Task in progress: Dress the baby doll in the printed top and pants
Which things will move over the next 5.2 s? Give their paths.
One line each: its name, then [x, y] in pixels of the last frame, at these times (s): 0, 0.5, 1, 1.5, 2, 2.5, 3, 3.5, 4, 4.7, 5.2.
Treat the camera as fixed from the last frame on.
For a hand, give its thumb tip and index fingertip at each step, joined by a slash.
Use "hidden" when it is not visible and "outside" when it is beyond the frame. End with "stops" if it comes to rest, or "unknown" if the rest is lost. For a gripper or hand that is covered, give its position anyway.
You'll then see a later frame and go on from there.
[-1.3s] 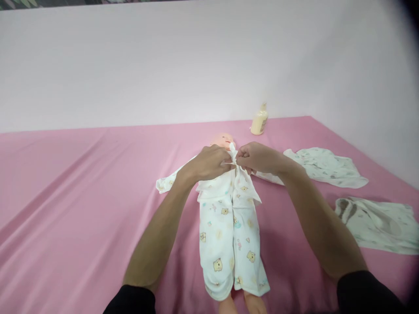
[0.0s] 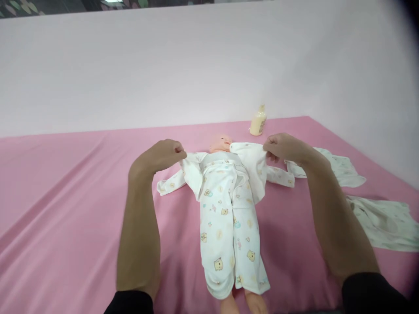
baby doll: [221, 155] [221, 155] [224, 155] [223, 155] [228, 149] [228, 156] [232, 153] [232, 154] [233, 155] [234, 158] [236, 159]
white printed baby top: [249, 167] [256, 177] [188, 187] [188, 190] [189, 191] [187, 193] [189, 192] [189, 193] [189, 194] stops
left hand: [183, 158]/[180, 161] [198, 162]/[192, 160] [190, 161]/[187, 165] [192, 164]/[188, 167] [182, 171]/[176, 175] [186, 163]/[180, 171] [182, 168]/[176, 175] [186, 164]/[181, 172] [184, 170]/[180, 175] [186, 170]/[187, 172] [186, 171]/[185, 171]
right hand: [267, 153]/[270, 157] [270, 162]/[273, 164] [200, 168]/[196, 167] [199, 176]/[194, 168] [207, 174]/[201, 163] [201, 175]/[196, 168] [201, 173]/[203, 165] [198, 173]/[197, 164] [193, 173]/[193, 166] [189, 165]/[186, 159] [195, 172]/[196, 158]

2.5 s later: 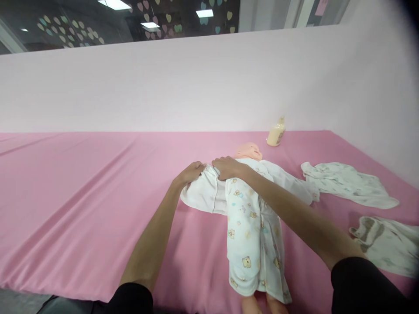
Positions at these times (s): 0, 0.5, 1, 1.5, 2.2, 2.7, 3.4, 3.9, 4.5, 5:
baby doll: [246, 161] [250, 160] [250, 160] [252, 161] [252, 164] [256, 165] [255, 161] [248, 160] [245, 161] [245, 161]
white printed baby top: [206, 192] [207, 191] [207, 193] [207, 194] [207, 194] [205, 195] [283, 193] [292, 189] stops
left hand: [208, 165]/[201, 172] [203, 169]/[197, 175] [207, 166]/[202, 172] [205, 171]/[200, 175] [207, 171]/[207, 173] [207, 172]/[205, 172] [228, 158]/[227, 154] [271, 173]/[271, 177] [268, 172]/[268, 175] [272, 176]/[276, 176]
right hand: [220, 177]/[216, 170] [220, 175]/[222, 167] [217, 175]/[216, 166] [213, 175]/[213, 168] [211, 166]/[207, 161] [218, 172]/[218, 160] [293, 187]/[301, 187] [308, 179]/[310, 184] [329, 170]/[323, 173] [323, 171]/[320, 173]

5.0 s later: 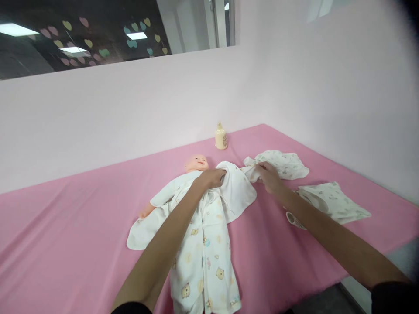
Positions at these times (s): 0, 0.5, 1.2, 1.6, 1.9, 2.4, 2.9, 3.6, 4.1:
left hand: [218, 183]/[223, 181] [218, 184]/[223, 177] [217, 179]/[221, 173] [216, 178]/[219, 173] [216, 179]/[220, 175] [219, 179]/[224, 174] [223, 180]/[223, 173] [221, 181]/[226, 173] [222, 178]/[229, 177]
right hand: [255, 165]/[254, 167] [255, 163]/[256, 165] [260, 165]/[260, 167] [255, 170]/[255, 170] [238, 177]/[244, 178] [244, 168]/[251, 177] [255, 171]/[257, 179] [237, 176]/[244, 180] [241, 171]/[247, 181]

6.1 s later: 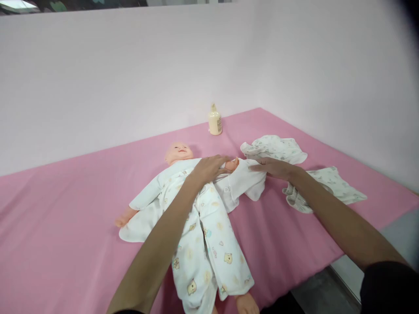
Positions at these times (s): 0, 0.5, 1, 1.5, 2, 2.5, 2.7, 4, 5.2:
baby doll: [183, 167] [181, 168] [180, 168] [171, 172] [154, 189] stops
white printed baby top: [244, 182] [242, 183] [236, 184] [220, 197] stops
bear-print baby pants: [207, 237] [207, 237] [207, 237] [207, 237] [205, 238] [206, 239] [208, 239] [213, 245] [216, 245]
left hand: [231, 170]/[231, 161] [228, 167]/[229, 160] [231, 166]/[228, 158] [228, 165]/[226, 158] [173, 183]/[168, 178] [177, 202]/[167, 205] [184, 221]/[171, 214] [190, 219]/[173, 218] [198, 267]/[168, 213]
right hand: [252, 169]/[247, 172] [260, 178]/[256, 175] [245, 171]/[248, 172] [242, 170]/[245, 165] [206, 181]/[209, 173] [194, 183]/[202, 171] [194, 184]/[202, 172] [218, 209]/[214, 189] [217, 201]/[215, 197]

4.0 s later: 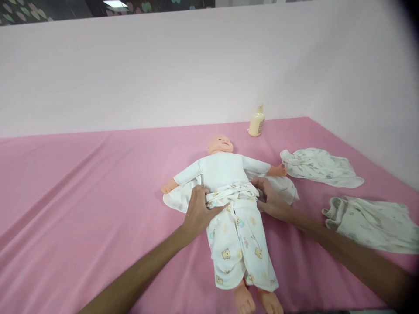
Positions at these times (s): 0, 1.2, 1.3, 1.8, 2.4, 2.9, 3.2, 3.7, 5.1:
bear-print baby pants: [238, 234] [241, 235] [241, 235] [240, 233] [236, 238] [239, 249] [238, 252] [239, 255] [239, 260]
left hand: [224, 203]/[209, 197] [225, 245]/[205, 192] [227, 240]/[206, 192] [225, 210]/[205, 184] [217, 212]/[204, 192] [219, 236]/[211, 222] [223, 306]/[208, 229] [238, 298]/[218, 246] unknown
right hand: [251, 203]/[250, 184] [251, 195]/[249, 192] [252, 196]/[249, 193] [250, 189]/[248, 193] [254, 197]/[252, 199] [263, 218]/[257, 214] [271, 263]/[259, 213] outside/[259, 230] outside/[266, 254]

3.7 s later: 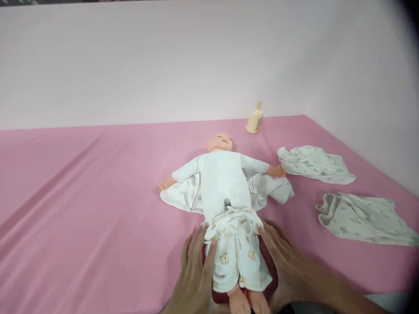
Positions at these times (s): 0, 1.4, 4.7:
bear-print baby pants: [236, 249] [235, 251] outside
right hand: [269, 306]/[255, 225] [263, 307]/[262, 247] outside/[313, 271]

